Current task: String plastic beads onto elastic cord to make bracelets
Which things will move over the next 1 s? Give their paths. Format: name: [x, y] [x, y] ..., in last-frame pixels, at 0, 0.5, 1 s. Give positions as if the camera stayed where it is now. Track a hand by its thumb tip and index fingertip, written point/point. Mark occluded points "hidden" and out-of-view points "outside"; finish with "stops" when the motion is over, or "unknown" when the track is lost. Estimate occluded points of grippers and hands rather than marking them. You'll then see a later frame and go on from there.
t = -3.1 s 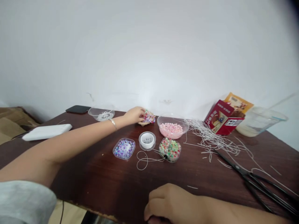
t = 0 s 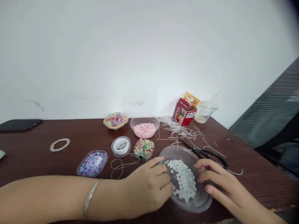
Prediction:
clear plastic bowl of white beads: [184, 179] [180, 151] hidden
right hand: [202, 188]/[198, 183] [183, 160]/[168, 148] unknown

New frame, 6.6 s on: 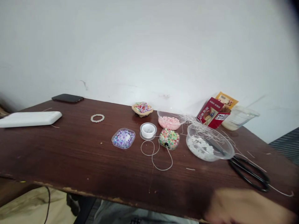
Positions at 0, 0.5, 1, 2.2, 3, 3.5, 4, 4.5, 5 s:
small clear tub of purple beads: [123, 138] [123, 138] [123, 138] [123, 138] [123, 138] [123, 138] [123, 138] [122, 142] [123, 145]
length of elastic cord with black clip: [157, 154] [154, 154] [159, 160] [157, 156] [155, 144] [160, 144] [154, 149] [156, 159] [157, 157]

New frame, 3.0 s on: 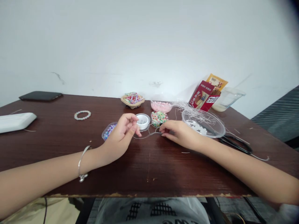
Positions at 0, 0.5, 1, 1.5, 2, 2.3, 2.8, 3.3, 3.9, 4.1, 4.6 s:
small clear tub of purple beads: [109, 131] [109, 131] [109, 131] [114, 137] [115, 140] [116, 138] [125, 132] [140, 135] [143, 129] stops
length of elastic cord with black clip: [149, 134] [154, 133] [149, 140] [152, 149] [153, 147] [153, 148] [157, 146] [148, 150] [167, 190] [163, 193] [165, 195]
left hand: [137, 125]/[137, 122] [141, 136]/[148, 122] [150, 136]/[145, 149] [152, 157]/[150, 168] [151, 153]/[152, 165] [152, 154]/[151, 166] [156, 146]/[148, 154] [153, 183]/[151, 187] [158, 194]/[152, 189] [155, 189]/[151, 187] [158, 193]/[152, 186]
right hand: [165, 134]/[162, 134] [172, 122]/[172, 117] [153, 135]/[151, 139] [115, 133]/[110, 136] [118, 139]/[118, 141] [121, 137]/[119, 139] [133, 125]/[132, 128] [147, 143]/[149, 147] [117, 154]/[112, 154] [111, 157]/[112, 161] [106, 156]/[105, 163]

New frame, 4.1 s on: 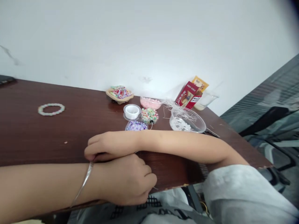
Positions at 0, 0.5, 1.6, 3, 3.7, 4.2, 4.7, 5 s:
small clear tub of purple beads: [136, 127] [136, 127] [148, 134] [146, 128] stops
length of elastic cord with black clip: [155, 188] [156, 189] [150, 152] [154, 151] [148, 152] [147, 153] stops
purple bead: hidden hidden hidden hidden hidden [155, 129] [155, 136] [155, 135]
left hand: [147, 186]/[143, 184] [150, 189]/[144, 183] [153, 186]/[144, 184] [153, 170]/[148, 172] [144, 123]/[147, 128] [150, 134]/[151, 143] [152, 137]/[152, 147] [152, 137]/[151, 146]
right hand: [97, 159]/[99, 163] [91, 158]/[90, 166] [150, 148]/[150, 136] [161, 138]/[155, 136] [151, 138]/[150, 140] [156, 129]/[154, 127] [157, 138]/[158, 133] [157, 136]/[155, 131]

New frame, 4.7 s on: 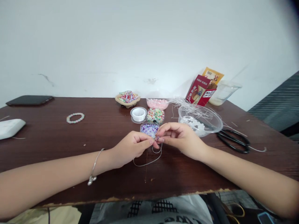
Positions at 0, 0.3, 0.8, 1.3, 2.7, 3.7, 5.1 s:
purple bead: [156, 139] [157, 137] [157, 139] [157, 142] [159, 139] [138, 156] hidden
left hand: [155, 140]/[157, 149] [155, 139]/[155, 149] [155, 140]/[155, 149] [156, 143]/[157, 152] [154, 144]/[150, 156] [151, 132]/[157, 141] [156, 138]/[155, 148]
right hand: [159, 140]/[160, 135] [160, 138]/[157, 133] [160, 141]/[160, 136] [160, 145]/[160, 139] [161, 139]/[164, 135] [196, 125]/[194, 128] [164, 143]/[167, 135]

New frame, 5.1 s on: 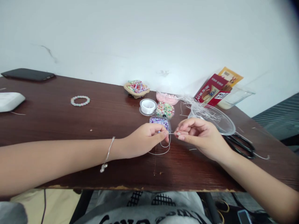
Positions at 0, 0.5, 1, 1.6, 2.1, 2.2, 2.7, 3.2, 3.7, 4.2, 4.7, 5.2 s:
white bead: [176, 134] [175, 134] [177, 133] [176, 133] [176, 134] [176, 134] [174, 134] [165, 140] [156, 146] [152, 146] stops
right hand: [179, 139]/[182, 131] [178, 139]/[182, 133] [179, 137]/[182, 131] [177, 138]/[181, 131] [177, 138]/[181, 132] [177, 138]/[180, 132] [175, 140]/[179, 133] [180, 129]/[178, 123] [200, 121]/[199, 123] [179, 132]/[176, 129] [177, 133]/[176, 129] [176, 135]/[175, 131]

